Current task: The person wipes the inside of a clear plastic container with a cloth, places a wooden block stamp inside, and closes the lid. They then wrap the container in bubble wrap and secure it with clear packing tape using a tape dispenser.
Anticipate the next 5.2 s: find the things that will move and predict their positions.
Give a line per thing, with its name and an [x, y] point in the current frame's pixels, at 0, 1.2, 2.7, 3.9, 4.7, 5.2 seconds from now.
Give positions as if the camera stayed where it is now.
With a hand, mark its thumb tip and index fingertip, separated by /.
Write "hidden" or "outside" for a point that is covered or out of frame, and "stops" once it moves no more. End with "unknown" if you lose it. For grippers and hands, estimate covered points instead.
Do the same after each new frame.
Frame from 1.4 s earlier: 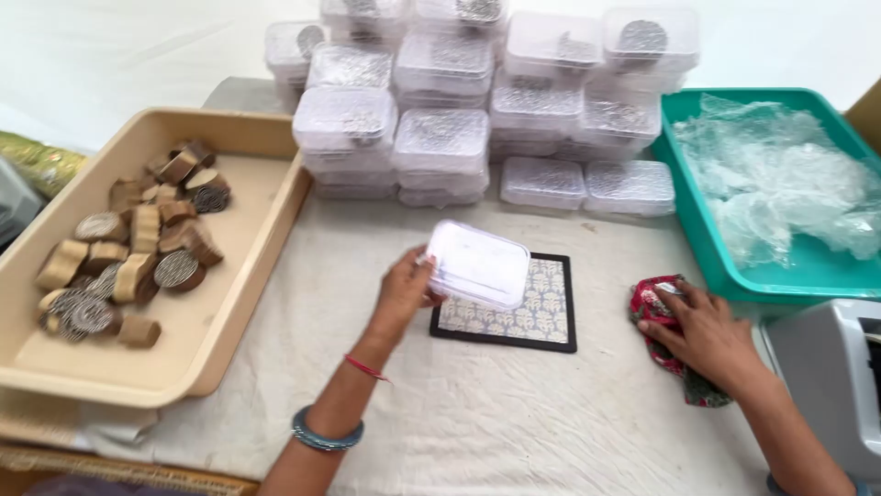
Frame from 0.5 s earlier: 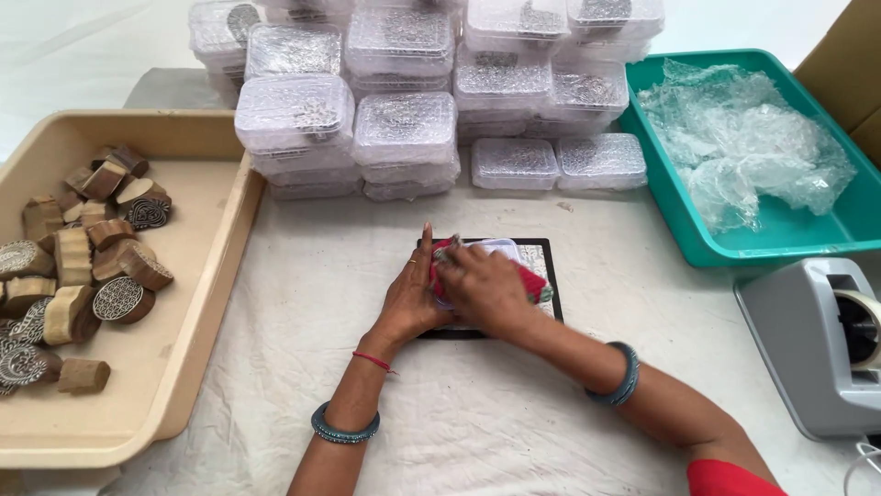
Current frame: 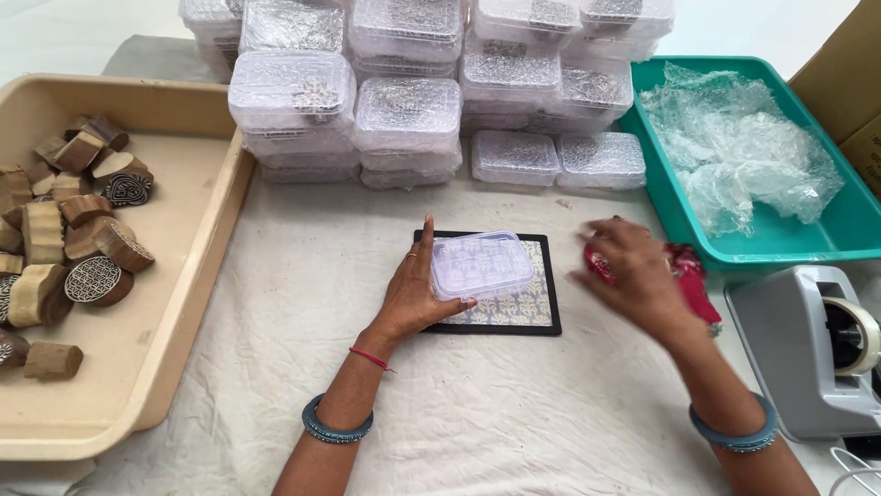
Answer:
clear plastic container with hinged lid: [482, 265] [477, 264] [495, 292] [484, 288] [433, 259] [435, 250]
red patterned cloth: [663, 276] [659, 276] [659, 276] [462, 237] [469, 263] [458, 284]
left hand: [479, 310]/[428, 215] [472, 298]/[429, 217] [450, 264]/[428, 220] [441, 262]/[451, 254] [387, 253]/[405, 236] [395, 248]/[411, 237]
right hand: [583, 271]/[588, 236] [530, 282]/[527, 252] [538, 222]/[542, 226] [448, 273]/[446, 252] [498, 279]/[492, 271] [457, 306]/[449, 274]

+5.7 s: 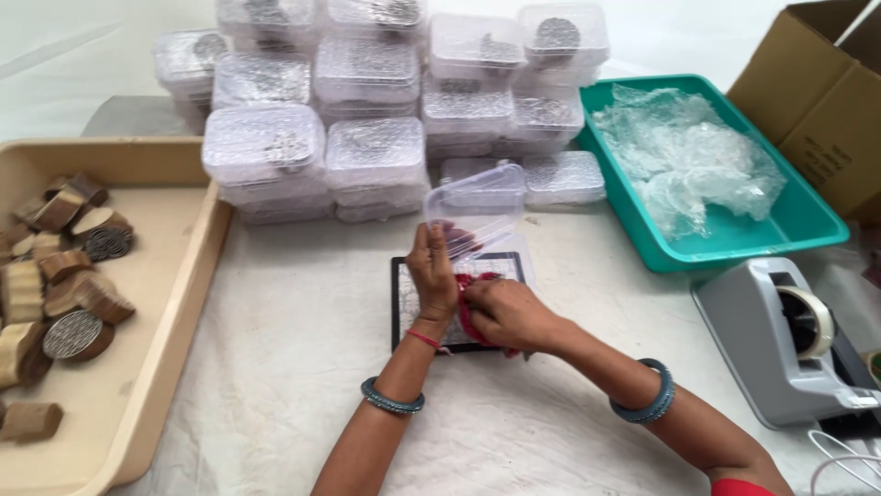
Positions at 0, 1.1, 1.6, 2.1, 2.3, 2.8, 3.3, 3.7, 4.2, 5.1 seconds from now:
clear plastic container with hinged lid: [476, 245] [462, 253] [491, 266] [591, 262] [582, 257] stops
red patterned cloth: [482, 310] [474, 303] [504, 287] [628, 305] [582, 355] stops
pair of bubble-wrapped containers: [264, 152] [264, 152] [239, 280] [261, 278] [257, 278] [278, 261] [266, 238] [258, 212] [259, 181] [240, 161]
left hand: [434, 226]/[454, 229] [425, 227]/[438, 230] [359, 268]/[322, 224] [267, 298]/[206, 250] [269, 301]/[202, 260] [280, 293]/[240, 248] [265, 263]/[233, 229] [230, 227]/[227, 207] [228, 188]/[226, 193] [278, 235]/[253, 222]
right hand: [476, 316]/[472, 306] [480, 313]/[481, 297] [503, 296]/[513, 301] [626, 306]/[640, 312] [527, 323]/[513, 270] [343, 300]/[352, 223] [324, 262]/[351, 216] [316, 217]/[337, 206] [299, 215]/[321, 153] [294, 201]/[236, 154]

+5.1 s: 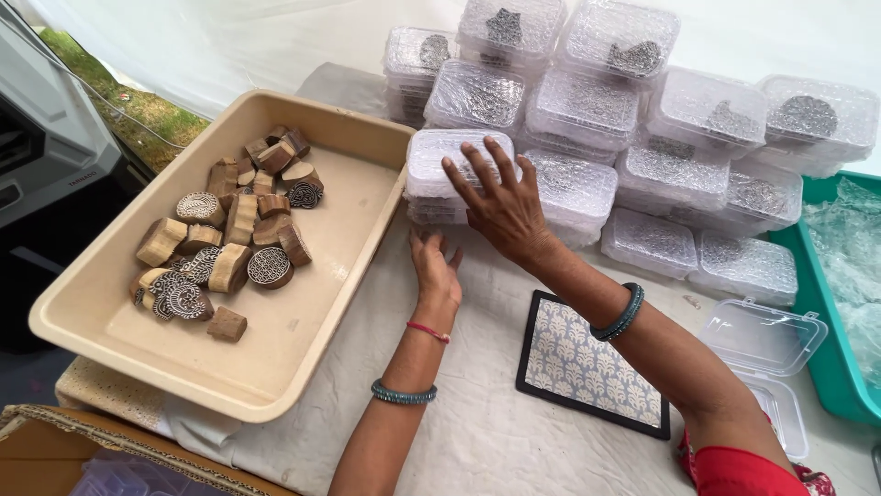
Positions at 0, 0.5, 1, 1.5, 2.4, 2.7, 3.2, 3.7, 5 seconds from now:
pair of bubble-wrapped containers: [454, 168] [462, 158] [469, 131] [461, 159] [462, 151] [466, 151] [475, 146] stops
bubble-wrapped container: [570, 189] [570, 189] [570, 189] [570, 189] [570, 189] [570, 189] [570, 189] [570, 189] [609, 173]
left hand: [440, 234]/[417, 212] [437, 203]/[418, 199] [438, 177]/[426, 174] [438, 210]/[404, 192] [486, 206]/[428, 179] [488, 210]/[433, 182] [520, 294]/[519, 277] [568, 266]/[552, 237] [502, 211]/[479, 161]
right hand: [472, 211]/[448, 158] [477, 205]/[456, 150] [482, 183]/[472, 126] [476, 178]/[444, 154] [472, 179]/[472, 156] [496, 194]/[492, 154] [688, 308]/[686, 298] [673, 342]/[680, 303] [615, 219]/[654, 153]

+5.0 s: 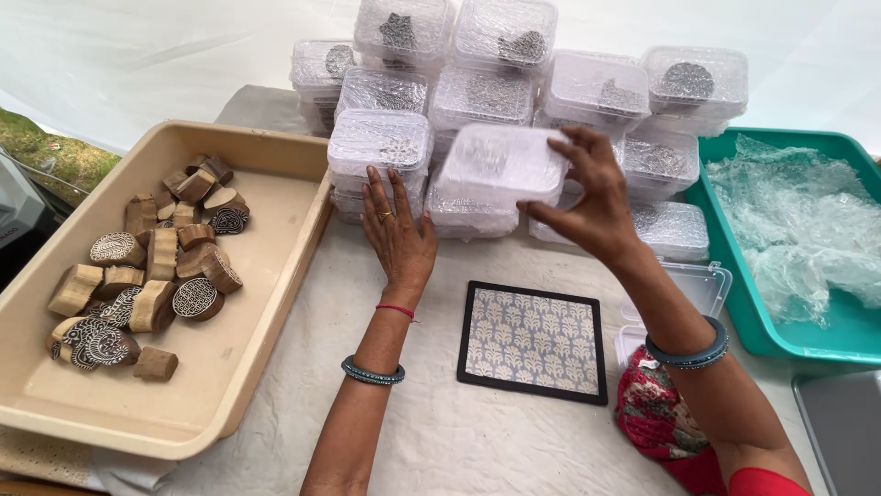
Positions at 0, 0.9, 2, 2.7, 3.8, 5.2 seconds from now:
clear plastic container with hinged lid: [674, 317] [674, 317] [674, 317] [674, 352] [547, 301] [546, 330]
red patterned cloth: [663, 420] [663, 420] [663, 420] [660, 449] [537, 321] [592, 350]
bubble-wrapped container: [504, 165] [385, 92] [401, 83] stops
left hand: [427, 214]/[391, 169] [429, 228]/[398, 179] [477, 316]/[473, 292] [643, 328]/[612, 302] [506, 285]/[519, 291] [498, 282]/[517, 299]
right hand: [519, 209]/[545, 141] [405, 116]/[421, 73] [670, 389]/[665, 339] [689, 457]/[673, 423] [539, 349]/[542, 329] [595, 320]/[569, 318]

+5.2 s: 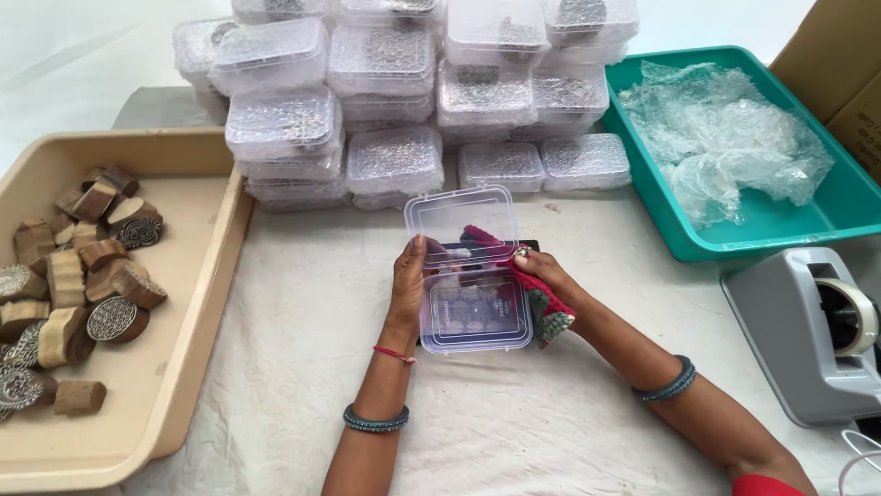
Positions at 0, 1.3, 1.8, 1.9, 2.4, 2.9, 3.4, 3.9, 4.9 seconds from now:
clear plastic container with hinged lid: [468, 271] [465, 261] [456, 250] [464, 254] [505, 293] [496, 287] [511, 302] [464, 262] [478, 257]
red patterned cloth: [530, 287] [534, 288] [537, 296] [565, 261] [501, 243] [478, 262] [496, 275] [594, 240] [516, 292]
left hand: [419, 238]/[442, 251] [411, 258]/[435, 260] [408, 237]/[430, 249] [419, 234]/[441, 247] [467, 248]/[482, 256] [448, 245]/[466, 262] [462, 249]/[485, 263] [421, 233]/[442, 234] [453, 251]/[471, 241]
right hand: [517, 255]/[498, 260] [529, 306]/[533, 281] [548, 324]/[540, 311] [567, 275]/[561, 256] [498, 251]/[497, 232] [487, 294]/[485, 281] [487, 274]/[484, 256] [591, 230]/[590, 206] [504, 265]/[511, 261]

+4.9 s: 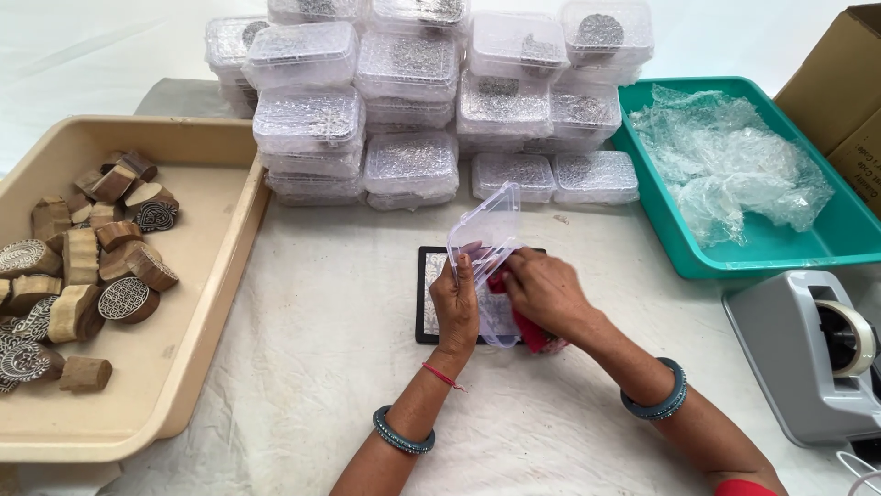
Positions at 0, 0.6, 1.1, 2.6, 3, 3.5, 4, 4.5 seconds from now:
clear plastic container with hinged lid: [487, 262] [454, 250] [503, 287] [463, 258] [449, 258] [491, 245] [484, 257] [482, 257]
red patterned cloth: [520, 300] [570, 288] [525, 320] [519, 294] [527, 309] [501, 287] [634, 293] [672, 299]
left hand: [463, 255]/[480, 247] [405, 235]/[429, 230] [442, 242]/[470, 225] [408, 259]/[416, 244] [405, 258]/[401, 242] [460, 251]/[459, 226] [440, 234]/[449, 221] [458, 228]/[441, 210]
right hand: [510, 273]/[517, 270] [564, 272]/[552, 265] [517, 278]/[498, 267] [501, 330]/[505, 319] [510, 345]/[510, 331] [489, 322]/[474, 304] [627, 288]/[622, 265] [527, 278]/[522, 265]

